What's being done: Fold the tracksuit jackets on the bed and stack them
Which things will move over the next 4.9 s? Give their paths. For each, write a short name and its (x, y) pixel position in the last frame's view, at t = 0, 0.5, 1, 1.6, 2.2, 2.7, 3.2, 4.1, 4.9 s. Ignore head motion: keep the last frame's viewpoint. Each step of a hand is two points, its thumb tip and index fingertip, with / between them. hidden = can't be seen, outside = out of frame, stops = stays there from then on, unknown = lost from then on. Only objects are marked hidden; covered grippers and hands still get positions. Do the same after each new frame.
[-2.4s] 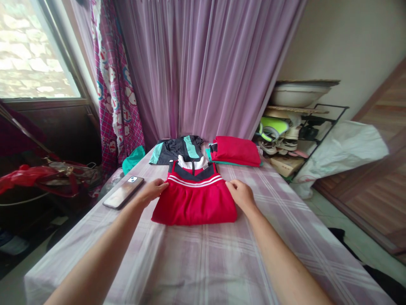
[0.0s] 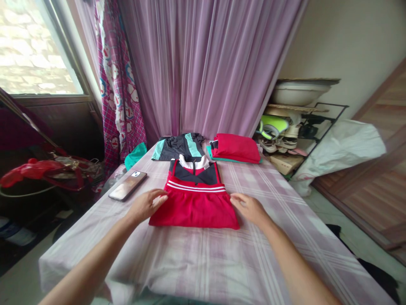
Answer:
red tracksuit jacket with white-striped hem: (194, 195) (194, 191) (195, 192) (194, 195) (194, 194) (194, 189) (194, 180) (194, 181) (194, 185)
left hand: (167, 197)/(169, 195) (172, 177)/(169, 180) (189, 192)/(188, 184) (187, 198)/(184, 187) (164, 229)/(169, 204) (156, 204)/(156, 198) (168, 161)/(165, 163) (185, 165)/(184, 160) (177, 180)/(178, 176)
right hand: (230, 200)/(227, 196) (224, 179)/(222, 181) (213, 186)/(211, 179) (210, 209)/(206, 194) (229, 217)/(221, 205) (233, 205)/(228, 199) (221, 162)/(224, 159) (205, 163)/(205, 156) (210, 177)/(212, 172)

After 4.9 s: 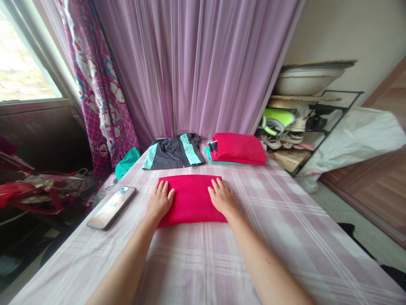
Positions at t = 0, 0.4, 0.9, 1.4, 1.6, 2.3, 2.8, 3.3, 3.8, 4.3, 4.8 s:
red tracksuit jacket with white-striped hem: (192, 199) (191, 199) (202, 195) (212, 201) stops
left hand: (171, 194)/(173, 188) (160, 196)/(155, 194) (172, 191)/(169, 177) (185, 184)/(183, 173) (203, 180)/(199, 171) (204, 191)/(197, 180) stops
right hand: (209, 188)/(211, 180) (223, 198)/(226, 198) (229, 193)/(232, 191) (234, 180)/(235, 170) (215, 179)/(215, 172) (209, 189)/(209, 179) stops

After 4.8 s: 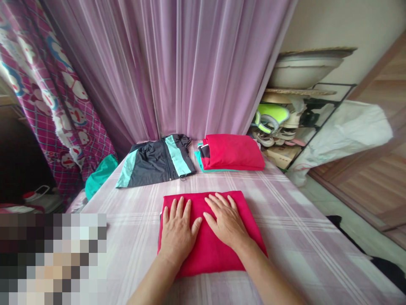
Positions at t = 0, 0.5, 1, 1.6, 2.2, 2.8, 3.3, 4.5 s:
red tracksuit jacket with white-striped hem: (207, 234) (207, 234) (207, 234) (210, 230) (209, 232) (237, 141) (232, 148) (236, 146)
left hand: (198, 219)/(190, 201) (198, 220)/(192, 203) (196, 215)/(190, 201) (169, 230)/(161, 221) (172, 232)/(170, 225) (202, 141)/(199, 136) unknown
right hand: (206, 212)/(204, 199) (205, 211)/(205, 197) (220, 204)/(221, 194) (250, 228)/(253, 231) (246, 234)/(248, 230) (267, 147)/(271, 142) (252, 151)/(258, 146) (246, 198)/(241, 193)

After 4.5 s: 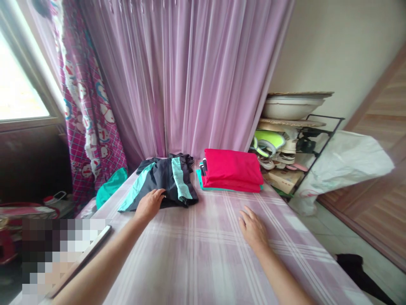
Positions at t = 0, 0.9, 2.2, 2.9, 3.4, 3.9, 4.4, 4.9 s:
dark gray tracksuit jacket with mint panels: (162, 181) (192, 222) (182, 232) (146, 242) (143, 232) (156, 164) (182, 238) (180, 245)
left hand: (163, 195)/(165, 191) (203, 274)/(210, 269) (180, 223)/(170, 211) (124, 227)/(140, 204) (109, 241)/(126, 224) (93, 162)/(107, 152) (117, 235)/(140, 233) (123, 251)/(134, 238)
right hand: (242, 218)/(238, 212) (259, 215)/(257, 211) (195, 256)/(186, 253) (208, 215)/(204, 210) unknown

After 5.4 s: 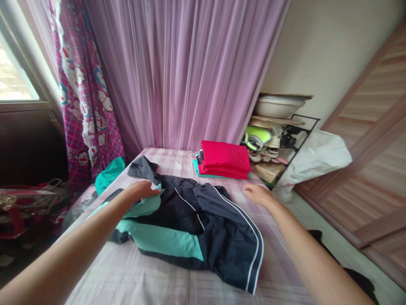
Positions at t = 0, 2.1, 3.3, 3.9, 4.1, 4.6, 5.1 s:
dark gray tracksuit jacket with mint panels: (187, 222) (194, 220) (188, 213) (198, 203) (197, 207) (196, 210) (196, 223)
left hand: (161, 191)/(151, 194) (149, 185)/(148, 186) (133, 284)/(143, 263) (145, 217)/(144, 215) (149, 217)/(142, 216) (139, 230)/(129, 237) (141, 236)/(136, 237)
right hand: (237, 190)/(235, 191) (280, 261)/(281, 264) (256, 220)/(262, 232) (261, 209)/(258, 209) (255, 215)/(251, 217) (265, 245)/(266, 252) (247, 187)/(250, 179)

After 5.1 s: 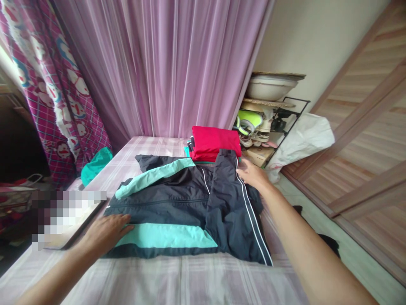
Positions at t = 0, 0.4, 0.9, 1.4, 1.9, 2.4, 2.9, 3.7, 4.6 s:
dark gray tracksuit jacket with mint panels: (187, 208) (187, 212) (181, 204) (182, 200) (183, 200) (184, 209) (182, 204) (183, 199) (183, 199)
left hand: (132, 224)/(128, 225) (130, 223)/(125, 230) (126, 223)/(122, 231) (128, 220)/(121, 227) (128, 224)/(120, 230) (190, 156)/(185, 149) unknown
right hand: (236, 170)/(239, 162) (231, 155)/(233, 155) (211, 149)/(206, 139) (255, 233)/(254, 235) (250, 223)/(248, 219) (250, 224)/(248, 220) (255, 222)/(253, 219) (218, 221)/(216, 206) (208, 217)/(208, 204)

